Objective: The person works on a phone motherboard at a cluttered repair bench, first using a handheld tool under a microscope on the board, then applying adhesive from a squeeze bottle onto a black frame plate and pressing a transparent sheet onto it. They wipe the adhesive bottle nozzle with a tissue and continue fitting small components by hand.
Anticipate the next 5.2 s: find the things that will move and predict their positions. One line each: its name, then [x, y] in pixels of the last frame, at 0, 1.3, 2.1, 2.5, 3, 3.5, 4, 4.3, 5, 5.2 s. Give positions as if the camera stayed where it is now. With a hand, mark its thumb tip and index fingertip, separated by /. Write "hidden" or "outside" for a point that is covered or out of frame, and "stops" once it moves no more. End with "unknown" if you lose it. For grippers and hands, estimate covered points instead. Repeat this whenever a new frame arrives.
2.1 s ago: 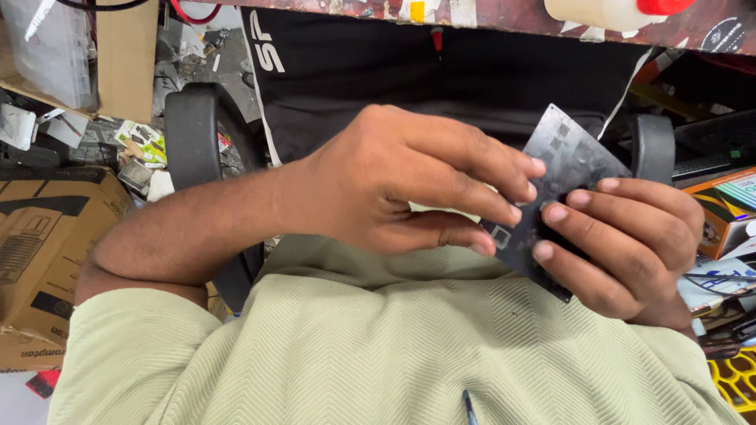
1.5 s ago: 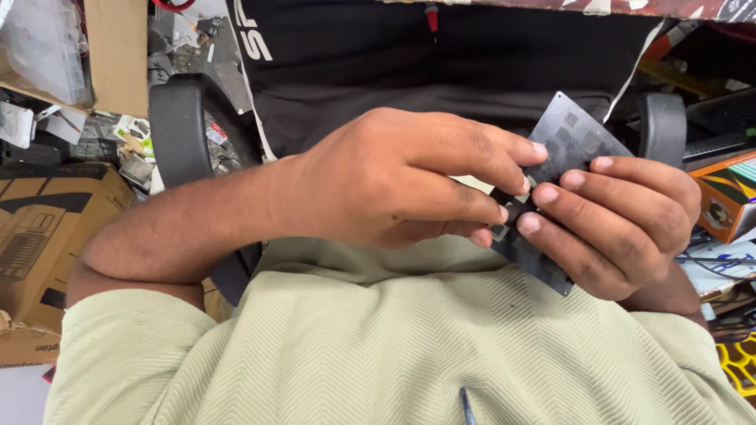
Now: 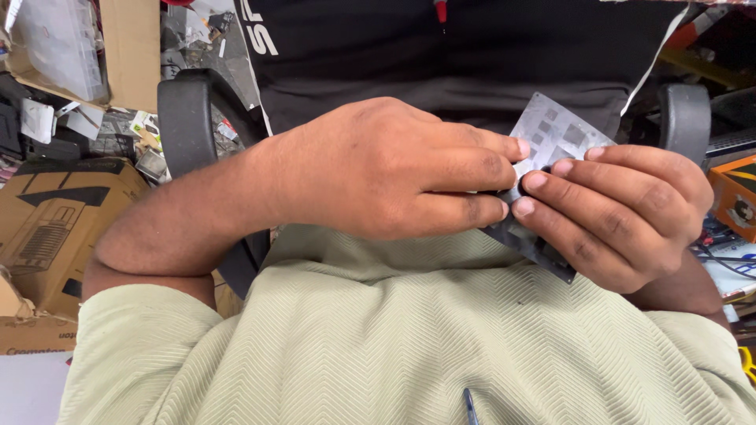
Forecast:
black metal stencil plate: [553, 183] [546, 181] [540, 188] [539, 190] [540, 191] [537, 194] [536, 195] [515, 204] [533, 104] [504, 96]
left hand: [482, 205]/[494, 200] [480, 199]/[473, 198] [472, 212]/[484, 202] [469, 204]/[466, 200] [471, 202]/[466, 200] [478, 212]/[474, 202] [502, 209]/[504, 185] [497, 203]/[492, 175] [456, 139]/[438, 135] [433, 129]/[416, 123]

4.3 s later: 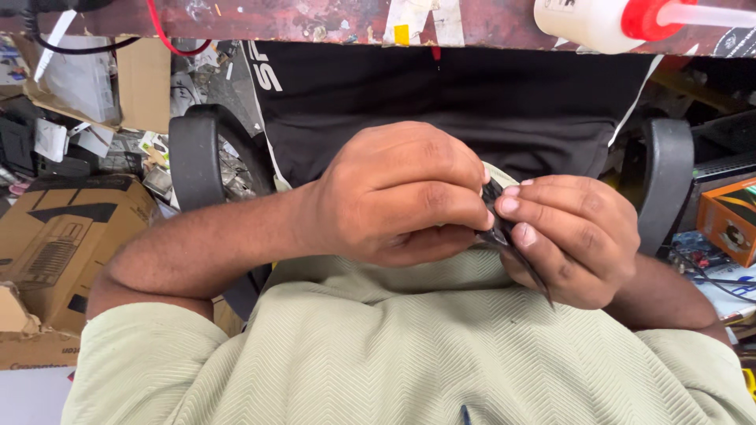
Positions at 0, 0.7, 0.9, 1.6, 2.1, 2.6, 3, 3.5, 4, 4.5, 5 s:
black metal stencil plate: [508, 230] [520, 139] [492, 132] outside stops
white squeeze bottle with red cap: [597, 18] [597, 18] [597, 18] outside [623, 80] [740, 79] outside outside outside outside outside
left hand: [490, 230]/[482, 206] [450, 171]/[433, 168] [427, 163]/[411, 158] outside [555, 125]/[584, 6] [649, 71]/outside outside outside outside outside outside
right hand: [498, 226]/[519, 218] [587, 255]/[618, 167] outside/[711, 131] [536, 34]/outside [545, 102]/outside [733, 142]/[723, 143] [746, 185]/[737, 180] outside/[755, 191] outside/[753, 212] outside outside

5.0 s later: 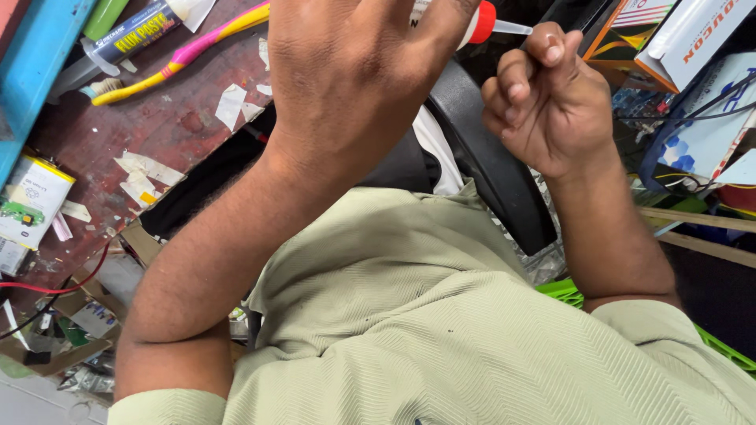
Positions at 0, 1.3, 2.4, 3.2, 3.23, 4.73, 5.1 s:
white squeeze bottle with red cap: [439, 14] hidden hidden hidden hidden [330, 117] [319, 100]
left hand: [401, 28]/outside [454, 56]/[486, 12] [439, 69]/[474, 17] [418, 58]/[443, 11] [417, 56]/[443, 5] [357, 143]/[328, 80] [349, 133]/[313, 66]
right hand: [578, 34]/[556, 71] [490, 60]/[486, 65] [499, 60]/[509, 71] [487, 59]/[486, 62] [491, 59]/[489, 60] unknown

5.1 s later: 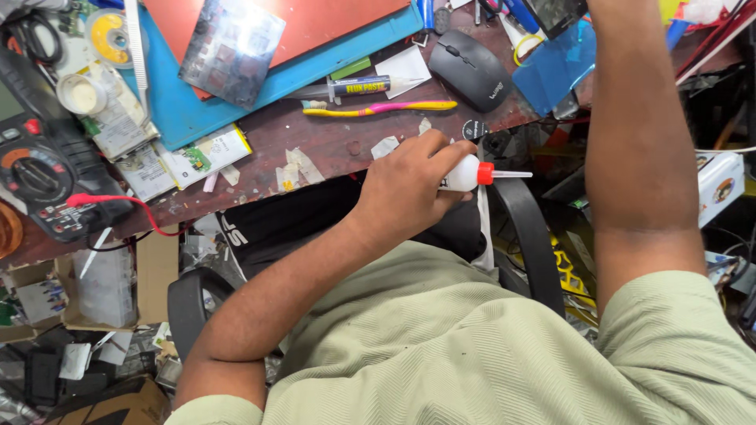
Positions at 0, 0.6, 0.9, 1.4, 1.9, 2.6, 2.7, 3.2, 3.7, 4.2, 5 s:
white squeeze bottle with red cap: [461, 172] [449, 163] [403, 170] [397, 211] [395, 203] [388, 200] [391, 203] [352, 195] [356, 185] [355, 185] [359, 196]
crumpled white wipe: hidden [528, 32] [466, 166] [456, 194] [455, 192] [450, 199] [453, 200] [429, 147] [424, 141] [422, 146] [429, 158]
left hand: [468, 201]/[471, 151] [467, 186]/[458, 142] [452, 174]/[420, 151] [438, 202]/[412, 185] [437, 199]/[411, 180] [429, 195]/[405, 175] [431, 197]/[408, 176] [402, 184]/[373, 161] [402, 172]/[371, 150] [402, 179]/[371, 154] [403, 191]/[379, 165]

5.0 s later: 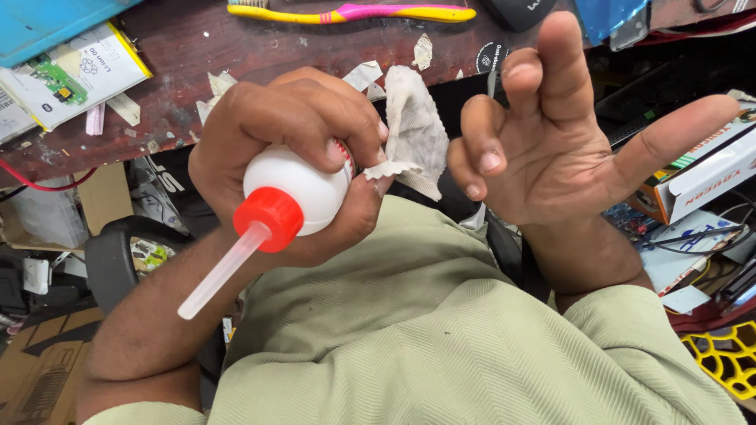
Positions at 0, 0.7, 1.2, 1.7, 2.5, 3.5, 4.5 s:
black metal stencil plate: outside outside outside outside outside outside [447, 169]
white squeeze bottle with red cap: [295, 189] [365, 181] [336, 154] [203, 131] [753, 23] hidden hidden
crumpled white wipe: [411, 132] [427, 150] [503, 72] hidden hidden hidden hidden
left hand: [368, 175]/[325, 146] [417, 158]/[389, 142] [390, 152]/[343, 123] [253, 152]/[181, 102] [31, 68]/outside outside [344, 172]/[309, 167]
right hand: [720, 122]/[552, 42] [430, 145]/[432, 135] [524, 55]/[523, 57] outside [746, 23]/outside unknown

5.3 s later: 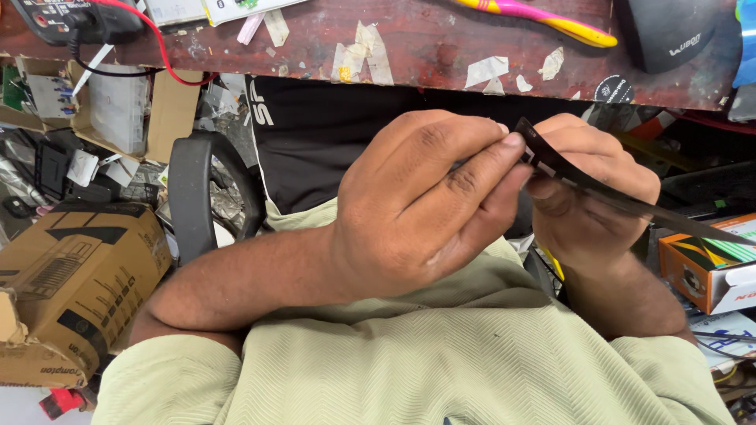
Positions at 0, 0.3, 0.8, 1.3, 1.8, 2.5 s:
black metal stencil plate: [620, 198] [602, 202] [589, 174] [635, 78] [543, 76] outside
tiny chip: hidden hidden hidden [400, 115] [351, 131] [369, 102]
left hand: [521, 168]/[514, 138] [505, 164]/[508, 136] [497, 144]/[486, 123] [393, 128]/[401, 119] [327, 136]/[344, 144] [348, 111]/[370, 106]
right hand: [527, 191]/[546, 159] [520, 194]/[533, 166] [522, 182]/[537, 149] [567, 112]/[593, 81] [518, 105]/[545, 75] [417, 8]/outside

